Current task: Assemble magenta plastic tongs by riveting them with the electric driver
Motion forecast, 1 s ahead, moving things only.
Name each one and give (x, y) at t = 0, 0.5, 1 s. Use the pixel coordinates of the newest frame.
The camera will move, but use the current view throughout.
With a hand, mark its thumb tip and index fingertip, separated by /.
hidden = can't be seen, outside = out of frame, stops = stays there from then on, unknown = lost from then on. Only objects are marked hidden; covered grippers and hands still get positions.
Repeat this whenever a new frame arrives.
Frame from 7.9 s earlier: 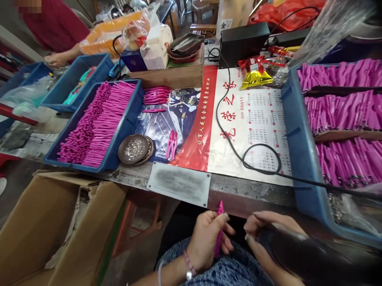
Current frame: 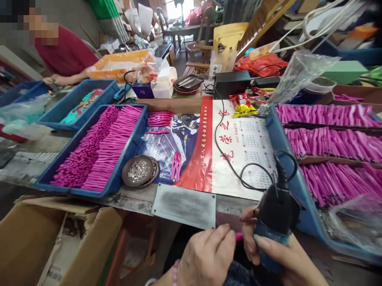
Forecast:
magenta plastic tongs: (238, 237) (239, 235) (213, 228)
black and blue corded electric driver: (276, 225) (280, 226) (261, 212)
left hand: (228, 241)/(234, 233) (233, 238)/(238, 227) (222, 214)/(220, 222)
right hand: (261, 233)/(245, 218) (260, 236)/(246, 219) (240, 210)/(232, 200)

